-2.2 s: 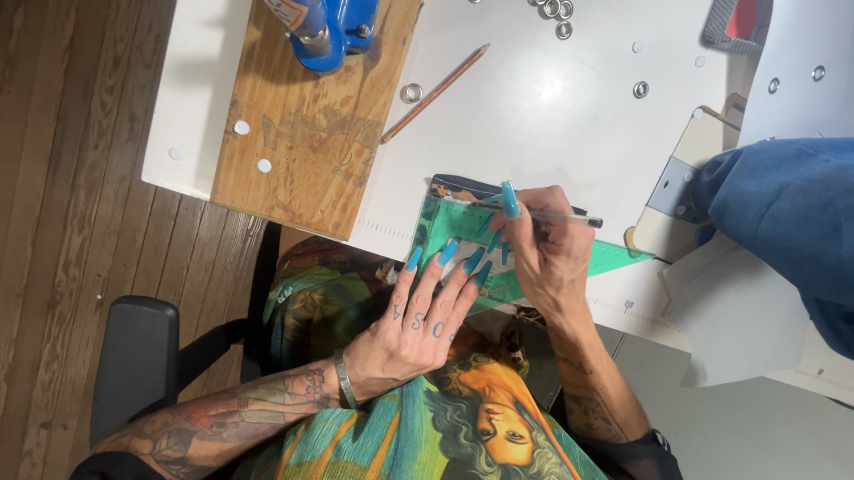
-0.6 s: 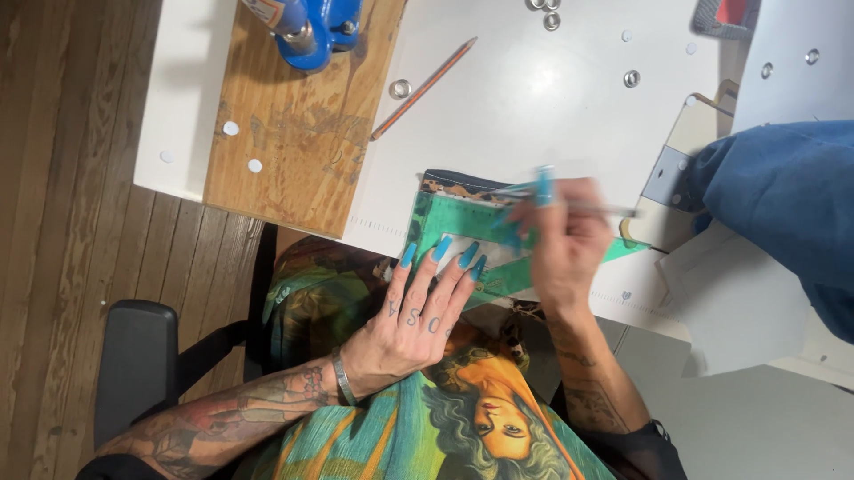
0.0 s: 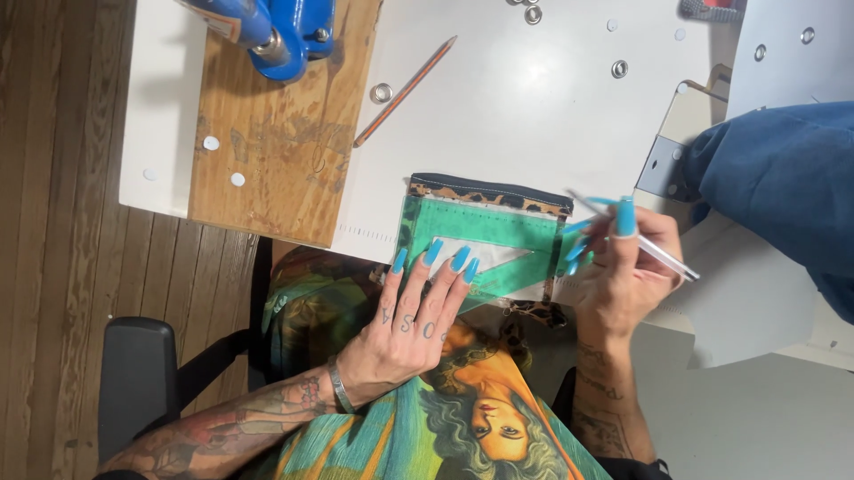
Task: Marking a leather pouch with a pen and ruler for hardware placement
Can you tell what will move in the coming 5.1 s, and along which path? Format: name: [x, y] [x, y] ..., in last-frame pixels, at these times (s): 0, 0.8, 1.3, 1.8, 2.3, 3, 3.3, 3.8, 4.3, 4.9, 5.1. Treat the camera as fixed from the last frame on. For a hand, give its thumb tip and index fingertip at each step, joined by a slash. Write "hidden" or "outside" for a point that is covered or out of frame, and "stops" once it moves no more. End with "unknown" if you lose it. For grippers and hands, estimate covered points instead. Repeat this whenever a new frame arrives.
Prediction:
clear ballpoint pen: [632, 236] [659, 243] [613, 257] [536, 272] [570, 264] [559, 271] [536, 266] [518, 261] [515, 259] [556, 269] [556, 269]
left hand: [445, 308]/[467, 276] [457, 306]/[476, 279] stops
right hand: [627, 215]/[625, 213] [665, 219]/[640, 238] [613, 250]/[596, 240] [524, 269]/[528, 263] [566, 260]/[564, 252] [556, 265]/[549, 259] [530, 267]/[529, 252] [513, 263]/[508, 253] [505, 264]/[504, 252] [551, 265]/[543, 257] [546, 266]/[543, 255]

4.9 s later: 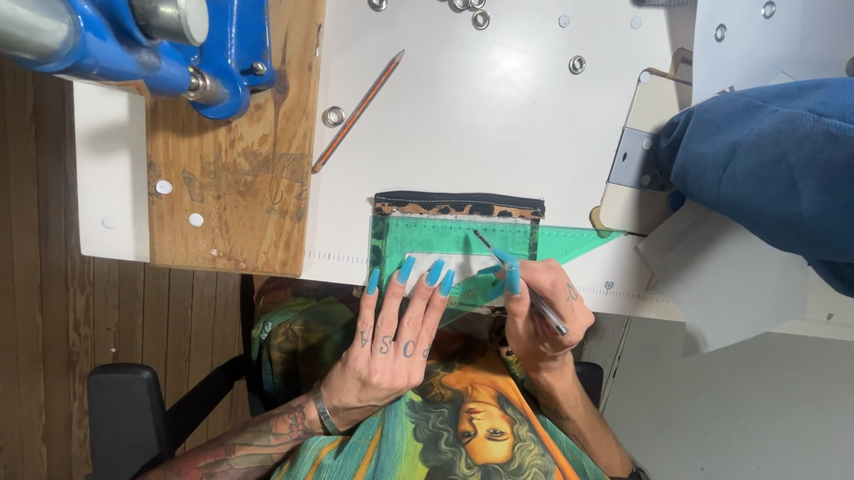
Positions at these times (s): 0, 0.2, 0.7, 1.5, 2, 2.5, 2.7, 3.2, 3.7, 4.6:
clear ballpoint pen: [520, 281] [520, 281] [519, 280] [535, 281] [621, 239] [578, 238] [577, 238] [578, 239] [552, 250] [517, 253]
right hand: [515, 278]/[508, 270] [510, 279]/[507, 268] [512, 279]/[508, 269] [535, 278]/[526, 274] [599, 220]/[590, 221] [559, 220]/[546, 235] [559, 220]/[547, 234] [557, 218]/[547, 237] [534, 237]/[524, 226] [502, 247]/[503, 240]

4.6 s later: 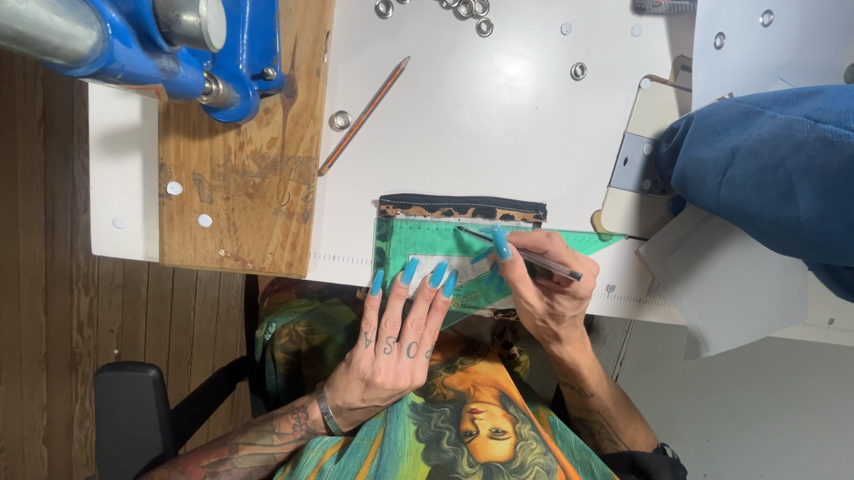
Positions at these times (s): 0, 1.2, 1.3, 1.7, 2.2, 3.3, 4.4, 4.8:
clear ballpoint pen: [519, 252] [490, 253] [489, 251] [516, 250] [573, 257] [500, 256] [534, 266] [549, 268]
right hand: [504, 246]/[506, 240] [475, 251]/[477, 244] [474, 251]/[475, 243] [504, 247]/[502, 240] [567, 244]/[560, 250] [488, 256]/[487, 248] [519, 264]/[518, 256] [536, 263]/[536, 256]

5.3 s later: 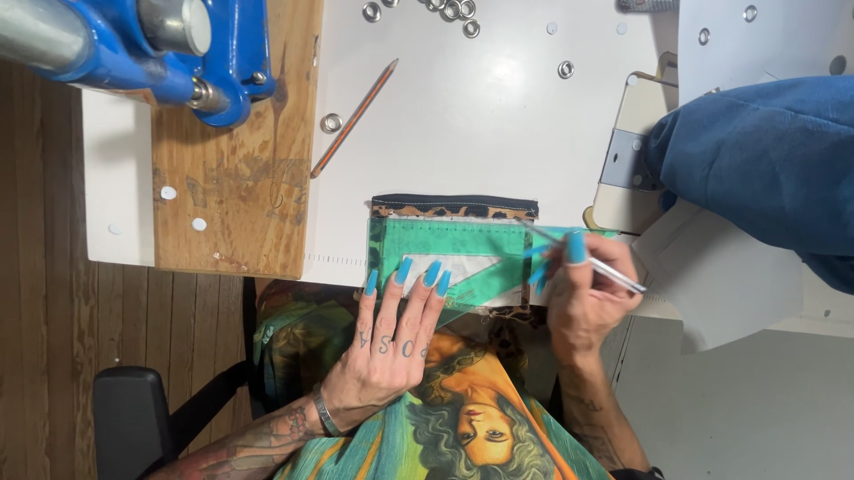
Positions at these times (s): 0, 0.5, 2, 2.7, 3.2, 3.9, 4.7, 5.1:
clear ballpoint pen: [582, 256] [571, 225] [554, 224] [554, 224] [579, 225] [630, 235] [613, 234] [615, 233]
right hand: [574, 249]/[570, 242] [544, 207]/[536, 217] [521, 213]/[517, 219] [519, 211]/[516, 219] [550, 212]/[543, 221] [607, 209]/[602, 225] [590, 209]/[583, 229] [590, 209]/[584, 228]

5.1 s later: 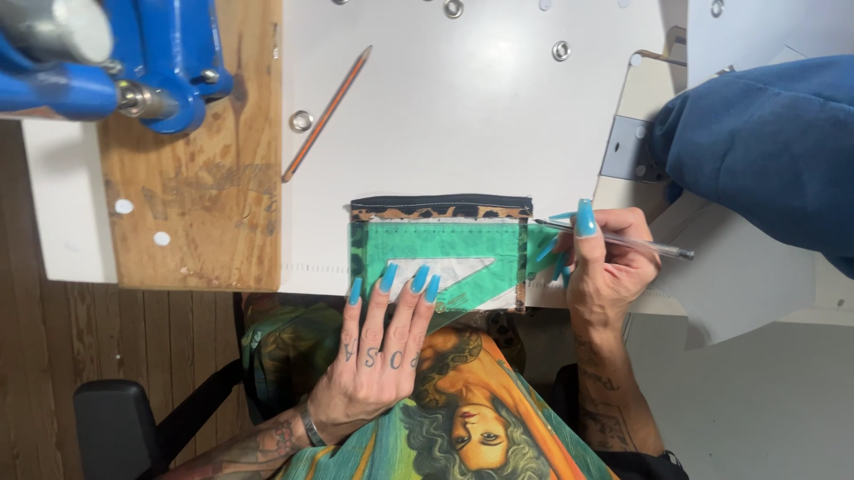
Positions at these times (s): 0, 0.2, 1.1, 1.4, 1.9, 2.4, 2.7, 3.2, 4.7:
clear ballpoint pen: [614, 239] [613, 238] [611, 239] [609, 240] [606, 237] [606, 237] [607, 236] [607, 240] [572, 238]
left hand: [425, 319]/[430, 296] [414, 332]/[427, 301] [411, 337]/[425, 304] [408, 336]/[424, 306] [396, 342]/[413, 312] [395, 346]/[413, 312] [394, 346]/[415, 310] [405, 338]/[421, 308] [431, 320]/[441, 296]
right hand: [586, 213]/[580, 233] [585, 214]/[581, 233] [582, 213]/[578, 231] [581, 215]/[577, 233] [576, 218]/[571, 223] [576, 216]/[571, 223] [577, 217]/[572, 222] [580, 214]/[576, 233] [555, 232]/[558, 231]

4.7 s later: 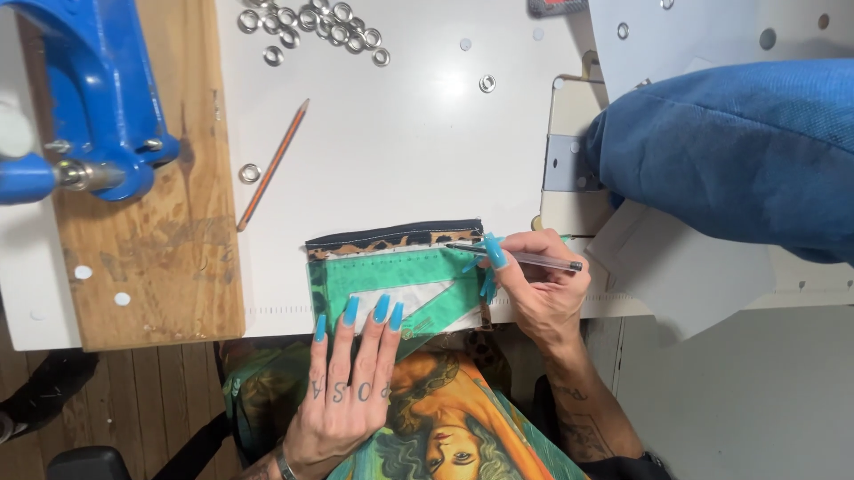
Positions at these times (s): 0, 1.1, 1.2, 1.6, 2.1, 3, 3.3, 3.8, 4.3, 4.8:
clear ballpoint pen: [512, 256] [547, 250] [531, 255] [508, 257] [513, 257] [527, 255] [537, 253] [551, 238] [536, 253] [531, 251]
right hand: [495, 252]/[500, 250] [537, 236]/[538, 246] [518, 245]/[518, 248] [493, 253]/[492, 251] [499, 250]/[496, 252] [510, 242]/[509, 253] [521, 237]/[521, 253] [540, 232]/[529, 221] [509, 234]/[506, 247] [502, 237]/[500, 247]

